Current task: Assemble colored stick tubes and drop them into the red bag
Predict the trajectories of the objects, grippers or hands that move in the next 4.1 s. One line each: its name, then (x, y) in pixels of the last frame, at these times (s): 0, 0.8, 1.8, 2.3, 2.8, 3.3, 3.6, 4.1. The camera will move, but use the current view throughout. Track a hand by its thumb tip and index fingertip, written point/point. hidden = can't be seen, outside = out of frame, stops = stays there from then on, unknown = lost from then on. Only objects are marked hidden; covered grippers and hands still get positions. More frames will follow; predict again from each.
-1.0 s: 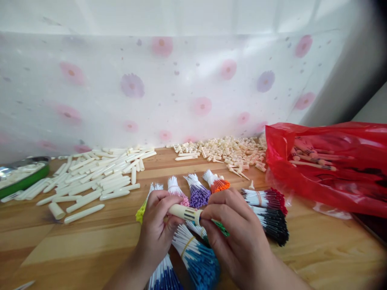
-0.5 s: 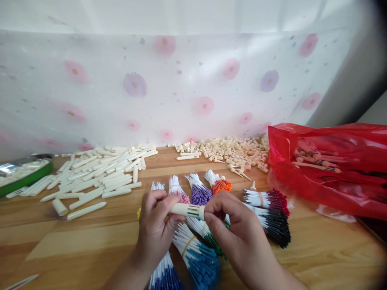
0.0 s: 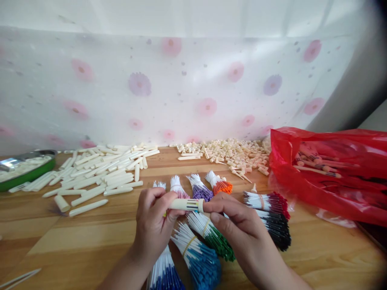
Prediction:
cream slotted tube with colored sticks: (186, 205) (190, 209) (195, 213) (197, 209) (198, 220) (198, 221) (179, 198) (185, 204)
left hand: (180, 205)/(180, 195) (188, 216)/(192, 210) (195, 219)/(195, 212) (195, 217)/(194, 212) (194, 223)/(197, 225) (188, 224)/(195, 228) (175, 208)/(185, 216) (178, 215)/(188, 215)
right hand: (211, 212)/(201, 214) (217, 229)/(199, 214) (215, 216)/(209, 227) (216, 209)/(212, 219) (217, 217)/(209, 224) (223, 240)/(204, 231) (262, 174)/(256, 175) (242, 182)/(242, 180)

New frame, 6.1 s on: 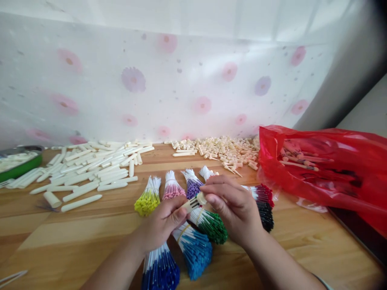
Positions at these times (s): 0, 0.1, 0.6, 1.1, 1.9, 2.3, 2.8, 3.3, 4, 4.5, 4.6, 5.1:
cream slotted tube with colored sticks: (190, 206) (196, 208) (195, 206) (193, 210) (187, 205) (189, 214) (188, 218) (190, 208) (194, 211) (193, 204) (192, 205) (191, 202)
cream end cap with stem: (201, 197) (204, 194) (202, 186) (201, 185) (196, 180) (201, 186) (200, 187) (198, 183) (204, 189) (201, 186) stops
right hand: (207, 196)/(200, 192) (208, 188)/(203, 192) (208, 182)/(200, 181) (196, 201)/(194, 179) (204, 186)/(199, 172) (199, 197)/(200, 179) (200, 197)/(199, 183) (198, 191)/(197, 178) (199, 205)/(198, 189) (197, 193)/(195, 183) (195, 195)/(194, 183) (196, 195)/(197, 191)

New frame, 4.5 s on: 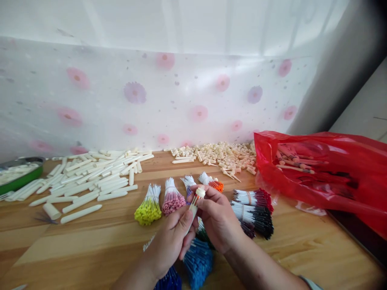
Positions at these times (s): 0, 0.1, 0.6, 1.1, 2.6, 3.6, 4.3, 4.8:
cream slotted tube with colored sticks: (193, 210) (192, 212) (190, 208) (190, 217) (299, 166) hidden hidden hidden
pair of empty assembled cream tubes: (183, 160) (183, 160) (183, 160) (183, 160) (183, 160) (183, 160) (183, 160) (177, 169)
cream tapered barrel: hidden hidden hidden hidden hidden (120, 192) (128, 185) (132, 188)
left hand: (192, 210)/(197, 227) (192, 209)/(197, 226) (193, 209)/(194, 224) (190, 207)/(195, 228) (184, 199)/(182, 207) (168, 213)/(177, 219) (135, 183)/(140, 186) (136, 186)/(138, 190)
right hand: (196, 199)/(194, 189) (194, 201)/(193, 190) (195, 201)/(196, 198) (198, 205)/(196, 182) (328, 160)/(329, 159) (127, 193)/(128, 188) (184, 161)/(184, 158) (184, 169)/(184, 166)

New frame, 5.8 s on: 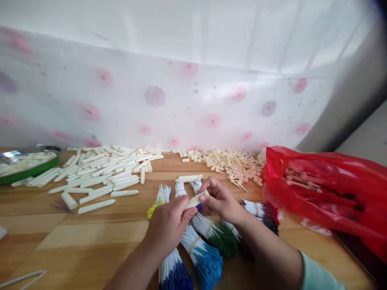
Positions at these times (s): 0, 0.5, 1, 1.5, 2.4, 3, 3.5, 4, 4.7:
cream tapered barrel: (192, 203) (219, 234) (215, 235) (214, 231) (225, 265) (209, 240) (205, 236) (201, 232) (203, 233)
short cream slotted sleeve: (203, 196) (228, 228) (223, 232) (220, 228) (231, 254) (215, 231) (210, 229) hidden hidden
left hand: (192, 208)/(193, 207) (214, 236)/(208, 241) (211, 238)/(204, 238) (210, 232)/(204, 234) (229, 251)/(223, 270) (222, 242)/(215, 247) (216, 236)/(215, 239) (208, 228)/(207, 226) (208, 229)/(206, 229)
right hand: (199, 200)/(202, 196) (231, 204)/(207, 185) (223, 208)/(204, 184) (215, 202)/(203, 186) (231, 244)/(236, 244) (219, 225)/(220, 224) (209, 217)/(210, 217) (205, 217)/(207, 215) (204, 218)/(206, 218)

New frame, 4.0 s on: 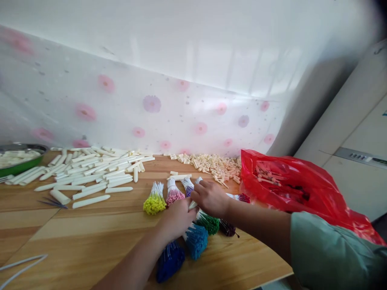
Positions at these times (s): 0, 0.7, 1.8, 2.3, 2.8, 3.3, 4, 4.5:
cream tapered barrel: (191, 207) (192, 210) (185, 168) (185, 170) stops
cream tapered barrel: hidden hidden hidden hidden hidden (141, 165) (187, 192) (194, 206)
short cream slotted sleeve: (174, 173) (174, 173) (174, 173) (170, 165) hidden hidden (204, 182) (207, 188)
left hand: (196, 208)/(195, 208) (196, 210)/(194, 212) (174, 185)/(171, 185) (171, 185)/(169, 189) (171, 186)/(172, 192) (168, 186)/(170, 191) (189, 195)/(188, 190) (195, 207)/(190, 212)
right hand: (194, 200)/(196, 200) (193, 202)/(194, 203) (192, 171)/(192, 168) (168, 172)/(167, 169) (166, 167)/(166, 164) (141, 171)/(141, 169) (203, 187)/(195, 183) (198, 192)/(197, 193)

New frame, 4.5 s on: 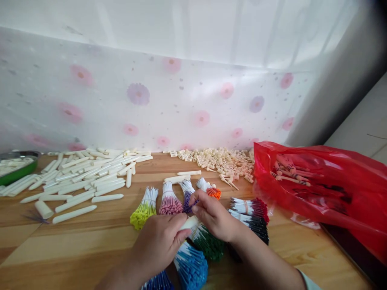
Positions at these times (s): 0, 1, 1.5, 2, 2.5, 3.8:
cream tapered barrel: (189, 224) (194, 237) (197, 234) (183, 215) (193, 230) hidden
short cream slotted sleeve: (200, 213) (211, 233) (212, 228) (194, 212) hidden hidden
left hand: (189, 227)/(184, 232) (198, 236)/(193, 251) (201, 236)/(210, 223) (187, 215)/(187, 218) (189, 235)/(190, 234) (163, 205)/(167, 199)
right hand: (193, 209)/(191, 209) (208, 195)/(197, 174) (208, 189)/(197, 173) (189, 224)/(183, 205) (196, 238)/(199, 230) (176, 173)/(175, 169)

